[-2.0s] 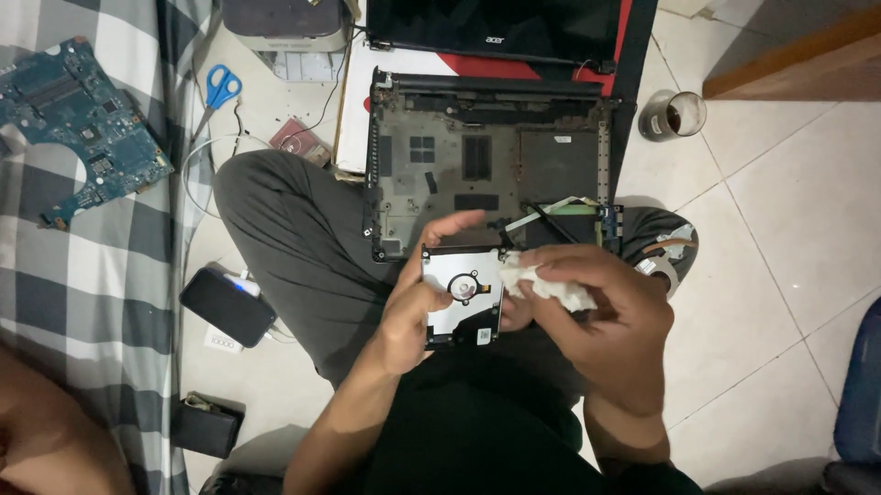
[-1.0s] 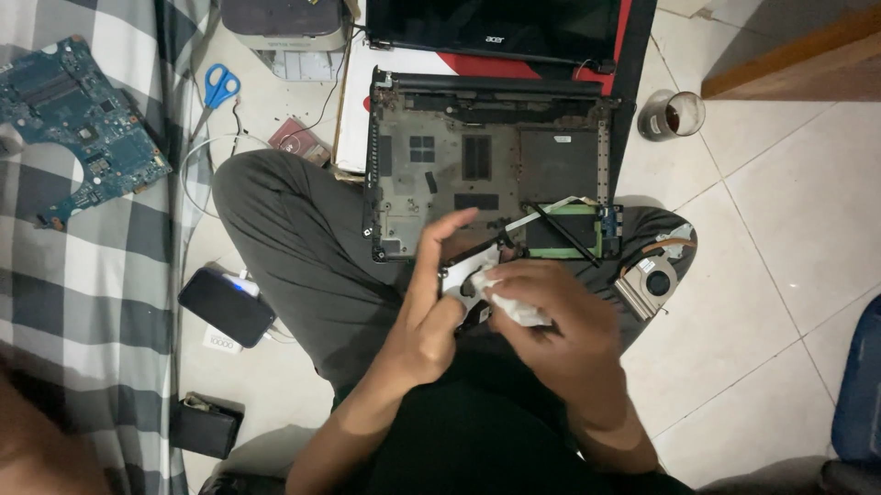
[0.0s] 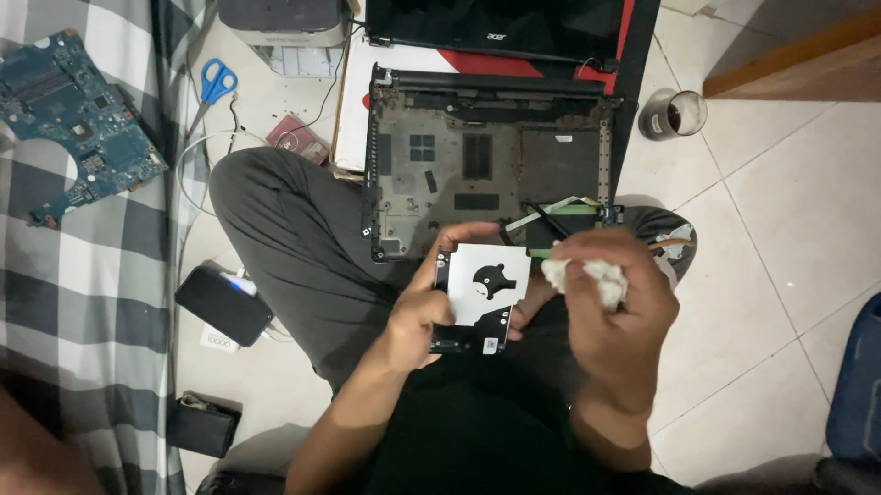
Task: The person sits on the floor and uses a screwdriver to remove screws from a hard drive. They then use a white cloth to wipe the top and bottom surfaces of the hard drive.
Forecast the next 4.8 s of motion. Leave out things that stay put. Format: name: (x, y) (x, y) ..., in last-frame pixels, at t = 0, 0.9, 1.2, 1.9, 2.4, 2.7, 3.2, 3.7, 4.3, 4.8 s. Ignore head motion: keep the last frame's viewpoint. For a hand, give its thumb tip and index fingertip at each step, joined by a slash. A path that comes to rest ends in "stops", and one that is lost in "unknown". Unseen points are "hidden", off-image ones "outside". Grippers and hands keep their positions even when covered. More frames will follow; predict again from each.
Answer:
black laptop hard drive: (471, 305) (452, 294) (446, 290) (446, 292) (450, 291) (450, 291) (453, 293) (450, 284) (454, 274) (453, 278)
crumpled white cloth: (592, 279) (591, 260) (601, 259) (602, 257) (601, 254) (601, 254) (593, 257) (604, 259) (484, 294) (486, 293)
white insulating sheet with cutout: (489, 282) (538, 236) (548, 231) (550, 229) (550, 225) (550, 225) (542, 228) (523, 212) (508, 196) (510, 195)
left hand: (455, 319)/(492, 232) (438, 277)/(489, 232) (427, 268)/(490, 233) (437, 276)/(490, 240) (443, 279)/(494, 243) (442, 281)/(496, 243) (447, 281)/(499, 244) (438, 261)/(488, 226) (441, 259)/(484, 219) (425, 264)/(486, 221)
right hand: (564, 262)/(561, 252) (562, 237)/(581, 246) (574, 234)/(592, 244) (576, 227)/(594, 244) (575, 228)/(594, 242) (576, 223)/(590, 242) (570, 229)/(585, 240) (581, 258)/(613, 225) (483, 296)/(470, 279) (489, 292)/(468, 279)

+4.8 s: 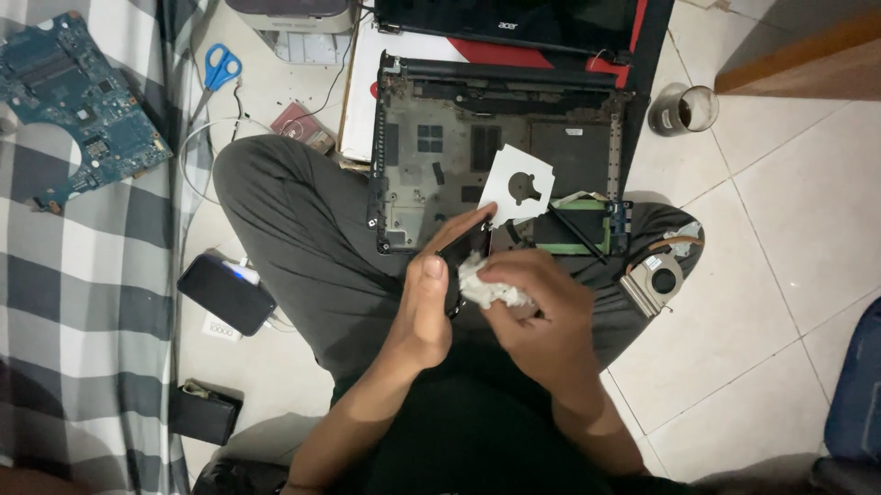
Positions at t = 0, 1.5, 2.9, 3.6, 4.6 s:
black laptop hard drive: (460, 269) (352, 211) (424, 34) (481, 231) (466, 253)
crumpled white cloth: (491, 286) (552, 288) (563, 293) (528, 283) (575, 306)
white insulating sheet with cutout: (519, 186) (400, 117) hidden hidden outside
left hand: (432, 255)/(493, 212) (279, 179)/(356, 153) outside (423, 212)/(505, 153) (361, 220)/(500, 150)
right hand: (494, 285)/(474, 271) (533, 286)/(538, 275) (553, 287)/(552, 281) (503, 278)/(509, 267) (546, 302)/(545, 283)

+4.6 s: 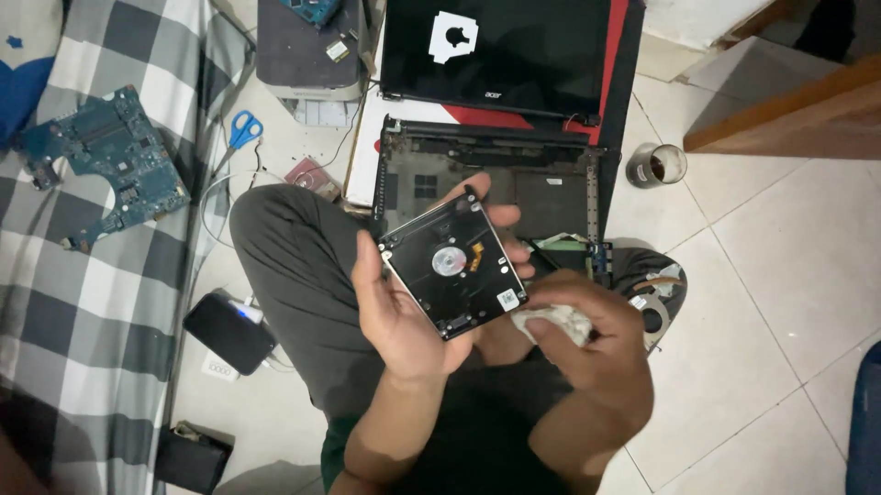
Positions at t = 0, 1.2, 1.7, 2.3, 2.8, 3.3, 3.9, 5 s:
black laptop hard drive: (453, 267) (507, 232) (504, 234) (507, 232) (504, 233) (506, 233) (504, 229) (448, 258)
crumpled white cloth: (555, 323) (549, 321) (546, 317) (548, 319) (545, 319) (544, 317) (542, 312) (507, 317)
left hand: (364, 236)/(482, 182) (507, 297)/(512, 215) (505, 300)/(518, 226) (507, 294)/(517, 218) (511, 293)/(525, 224) (514, 294)/(525, 225) (507, 296)/(519, 227) (354, 257)/(483, 212)
right hand: (529, 320)/(528, 303) (523, 294)/(523, 292) (519, 292)/(521, 290) (522, 293)/(521, 288) (520, 291)/(520, 288) (521, 291)/(522, 288) (518, 284)/(518, 286) (494, 297)/(491, 270)

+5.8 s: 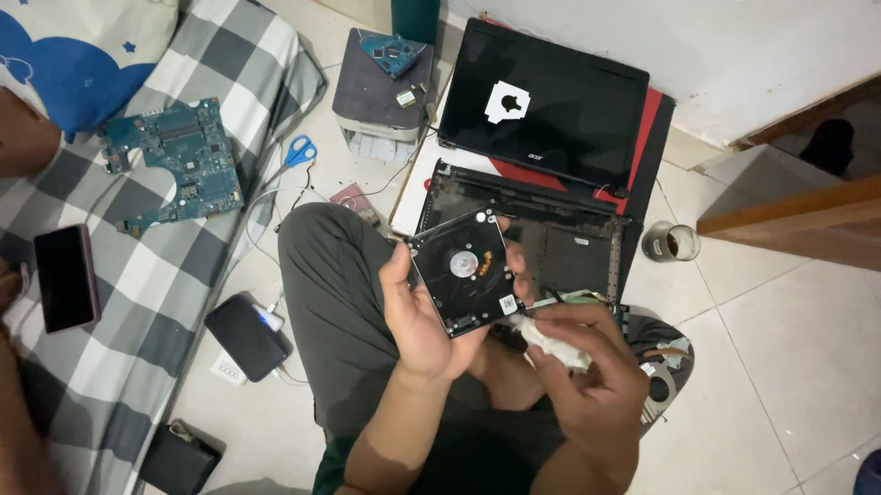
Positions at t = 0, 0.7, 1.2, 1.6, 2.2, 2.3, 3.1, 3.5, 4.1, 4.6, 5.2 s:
black laptop hard drive: (465, 272) (503, 285) (509, 277) (518, 283) (491, 277) (487, 276) (507, 284) stops
crumpled white cloth: (553, 344) (547, 323) (533, 340) (540, 338) (587, 370) (580, 371) (503, 405) stops
left hand: (405, 243)/(505, 227) (449, 264)/(543, 241) (460, 253)/(545, 232) (481, 267)/(555, 234) (430, 241)/(530, 219) (428, 240)/(529, 219) (456, 245)/(555, 234) stops
right hand: (530, 342)/(537, 324) (527, 320)/(531, 306) (517, 337)/(510, 321) (520, 324)/(522, 310) (564, 360)/(576, 348) (555, 363)/(569, 350) (475, 413)/(484, 330) (471, 407)/(476, 330) (472, 409)/(480, 331) stops

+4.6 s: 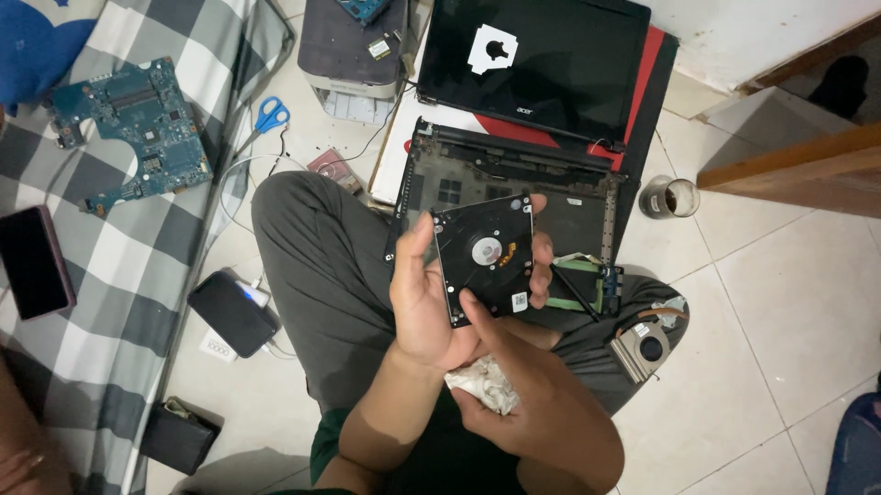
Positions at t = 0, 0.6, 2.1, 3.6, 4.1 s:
crumpled white cloth: (483, 382) (484, 384) (500, 385) (577, 357) (564, 361)
right hand: (455, 394)/(467, 301) (454, 393)/(462, 305) (469, 396)/(464, 329) (548, 342)/(561, 333) (534, 350)/(542, 334)

